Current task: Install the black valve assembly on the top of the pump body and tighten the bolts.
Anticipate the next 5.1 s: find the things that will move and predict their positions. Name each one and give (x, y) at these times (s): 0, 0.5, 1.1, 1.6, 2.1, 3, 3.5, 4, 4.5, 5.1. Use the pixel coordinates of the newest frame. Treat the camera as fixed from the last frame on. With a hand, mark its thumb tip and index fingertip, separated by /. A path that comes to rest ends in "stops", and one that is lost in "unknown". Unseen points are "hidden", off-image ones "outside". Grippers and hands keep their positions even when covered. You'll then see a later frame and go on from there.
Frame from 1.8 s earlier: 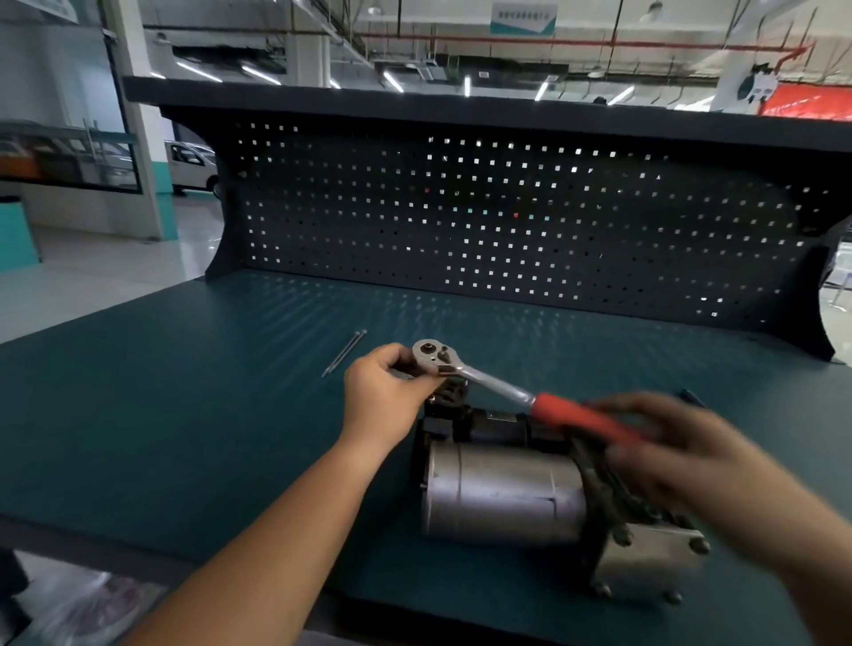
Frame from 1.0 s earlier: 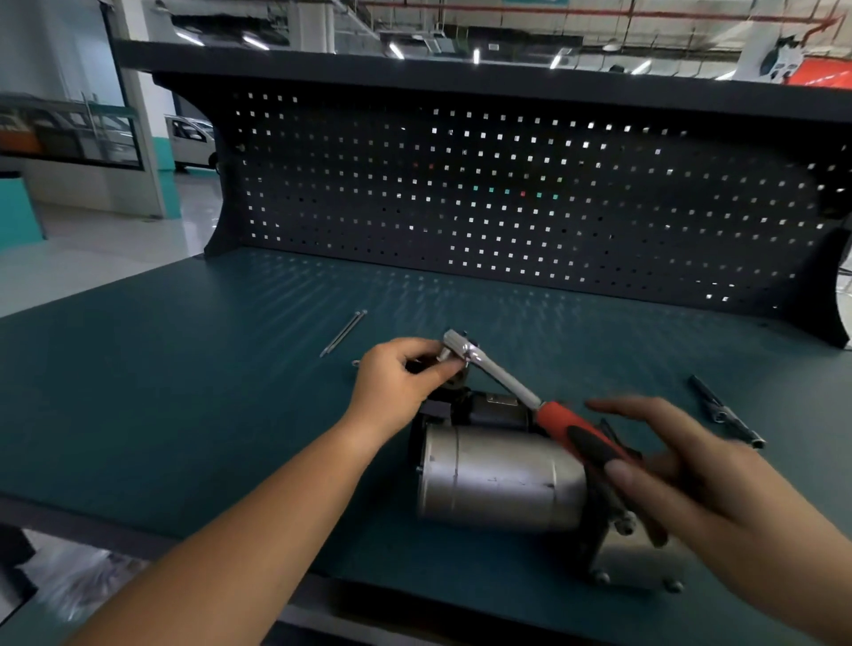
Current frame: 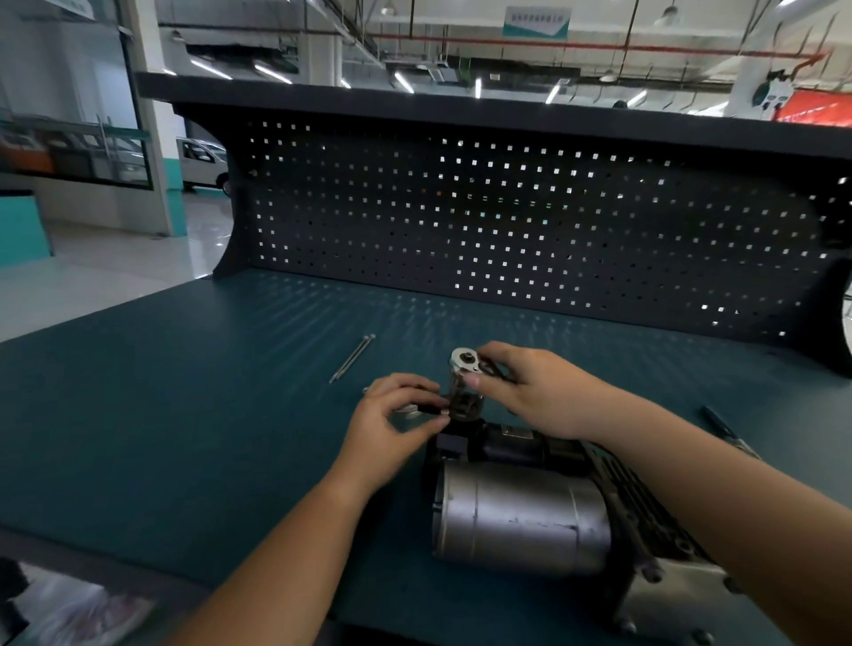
ratchet wrench with red handle: (503, 373) (497, 378) (501, 382) (483, 364) (499, 366) (463, 383) (509, 351) (534, 453) (529, 461) (497, 377)
left hand: (446, 415)/(449, 400) (448, 416)/(447, 402) (451, 418)/(448, 404) (446, 415)/(445, 391) (462, 390)/(469, 373) (445, 399)/(459, 381) (462, 384)/(464, 372) (456, 393)/(458, 394) (455, 394)/(456, 404) (460, 390)/(463, 382)
right hand: (460, 371)/(464, 362) (460, 377)/(460, 367) (465, 381)/(466, 364) (453, 386)/(436, 348) (458, 385)/(439, 357) (438, 392)/(472, 393) (473, 366)/(479, 347) (440, 391)/(485, 427) (438, 390)/(463, 434) (476, 373)/(502, 365)

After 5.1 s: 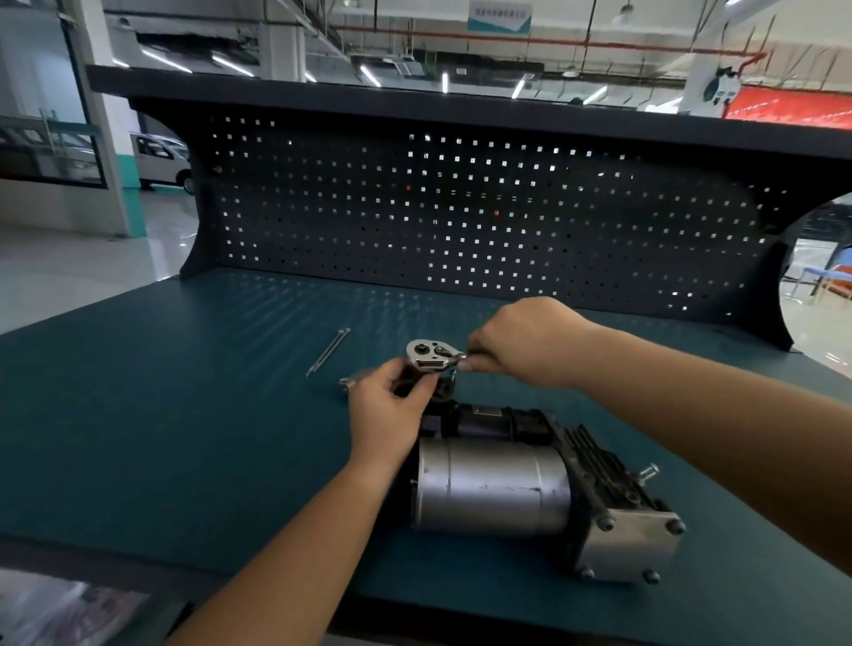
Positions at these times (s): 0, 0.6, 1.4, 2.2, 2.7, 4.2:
ratchet wrench with red handle: (466, 360) (476, 450) (514, 426) (460, 340) (513, 420) (478, 462)
right hand: (447, 356)/(471, 348) (415, 371)/(426, 415) (429, 369)/(486, 394) (443, 345)/(464, 347) (433, 369)/(484, 397) (426, 388)/(452, 428)

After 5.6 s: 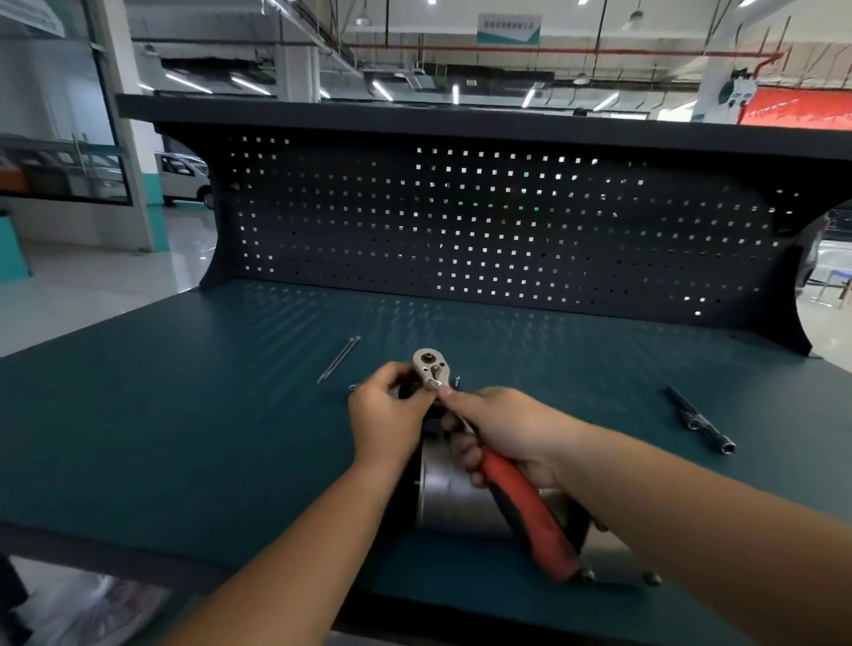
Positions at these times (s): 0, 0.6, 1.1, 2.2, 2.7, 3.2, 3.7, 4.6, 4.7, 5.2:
ratchet wrench with red handle: (485, 453) (467, 350) (469, 453) (467, 460) (478, 350) (503, 453) (490, 379) (521, 438) (549, 400) (529, 356)
left hand: (433, 386)/(428, 378) (435, 376)/(430, 368) (428, 392)/(425, 381) (436, 390)/(425, 381) (437, 372)/(440, 366) (439, 386)/(436, 383) (441, 380)/(445, 372) (448, 385)/(436, 355) (447, 375)/(439, 344) (463, 384)/(458, 379)
right hand: (428, 385)/(441, 424) (456, 351)/(471, 348) (414, 381)/(439, 428) (418, 387)/(443, 431) (451, 354)/(491, 365) (430, 385)/(479, 421) (468, 387)/(497, 407) (456, 382)/(474, 414) (487, 357)/(502, 374) (521, 354)/(525, 368)

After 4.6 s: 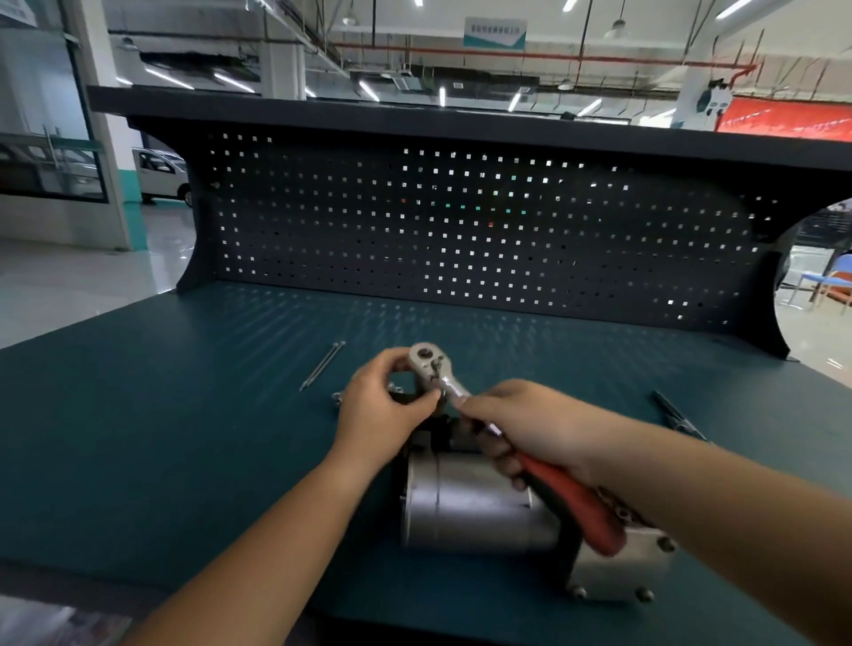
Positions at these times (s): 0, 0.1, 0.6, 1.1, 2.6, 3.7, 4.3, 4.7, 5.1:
ratchet wrench with red handle: (513, 450) (541, 412) (519, 364) (505, 377) (502, 366) (506, 366) (500, 354) (504, 366) (491, 339)
left hand: (436, 394)/(424, 363) (435, 383)/(427, 352) (452, 392)/(447, 387) (448, 386)/(445, 385) (454, 383)/(444, 384) (453, 381)/(446, 384) (456, 384)/(449, 384) (459, 360)/(460, 351) (457, 360)/(460, 349)
right hand: (445, 393)/(464, 426) (477, 367)/(493, 384) (512, 362)/(516, 376) (496, 375)/(506, 389) (496, 364)/(482, 373) (500, 363)/(479, 361) (484, 351)/(471, 353) (483, 362)/(478, 372) (487, 344)/(480, 344)

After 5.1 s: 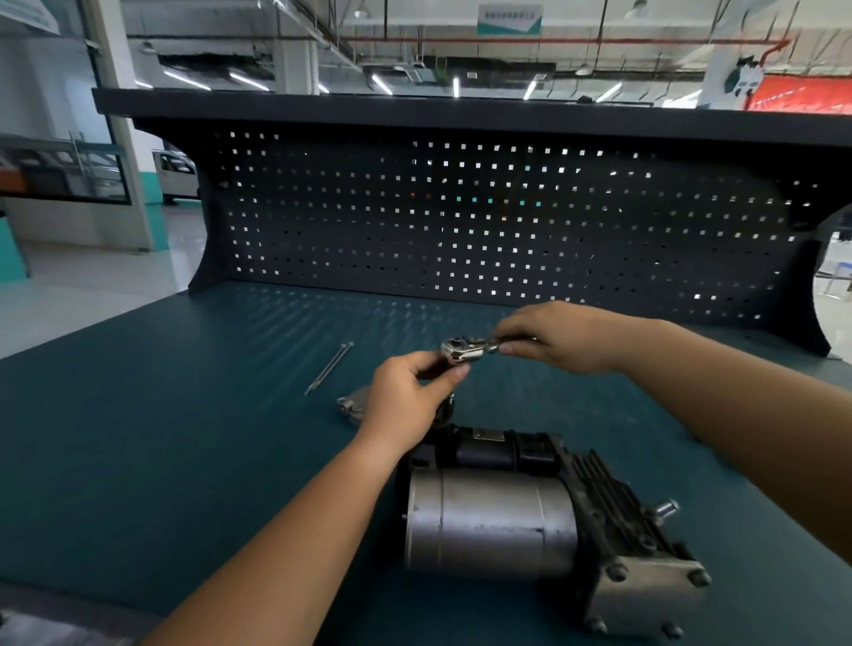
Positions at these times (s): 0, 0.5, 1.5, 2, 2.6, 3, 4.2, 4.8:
ratchet wrench with red handle: (501, 344) (491, 428) (467, 417) (518, 352) (465, 406) (523, 361) (519, 344) (492, 431)
left hand: (464, 366)/(467, 355) (452, 380)/(449, 373) (450, 379)/(455, 372) (464, 369)/(460, 366) (455, 373)/(449, 374) (462, 368)/(458, 366) (470, 374)/(466, 365) (461, 376)/(459, 373)
right hand: (496, 349)/(489, 348) (443, 384)/(459, 411) (438, 370)/(444, 390) (517, 353)/(517, 355) (439, 376)/(455, 399) (509, 357)/(529, 374) (507, 350)/(530, 357) (446, 396)/(482, 426)

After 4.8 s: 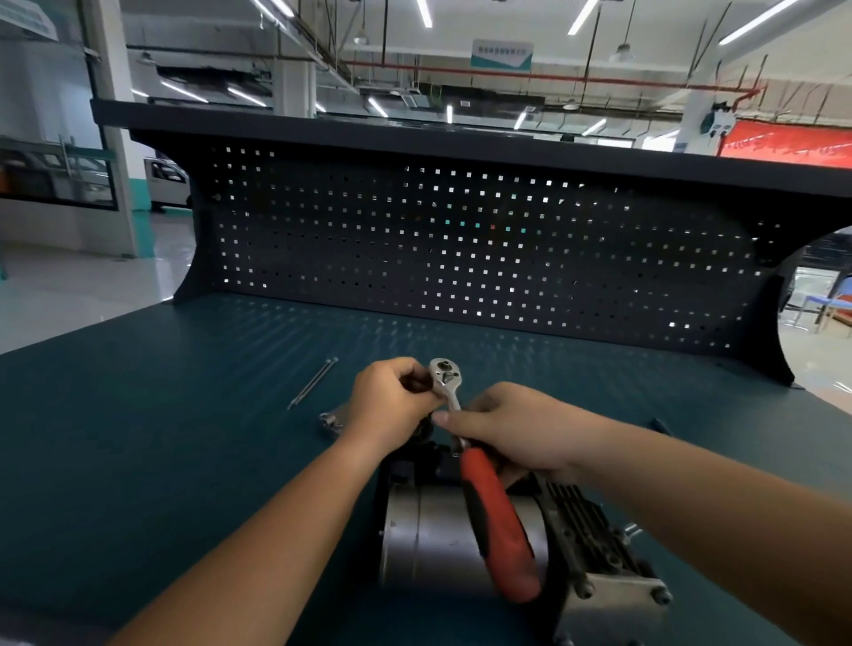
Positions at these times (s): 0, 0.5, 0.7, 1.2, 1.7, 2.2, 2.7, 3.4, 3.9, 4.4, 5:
ratchet wrench with red handle: (470, 449) (495, 366) (498, 374) (464, 440) (491, 357) (453, 460) (492, 362) (442, 468) (497, 365) (441, 462) (497, 363)
right hand: (426, 413)/(459, 444) (485, 368)/(489, 367) (486, 374)/(495, 377) (424, 411)/(451, 434) (472, 358)/(476, 351) (413, 415)/(444, 446) (480, 366)/(493, 366) (410, 422)/(433, 450) (473, 366)/(481, 361) (412, 415)/(430, 448) (472, 364)/(480, 357)

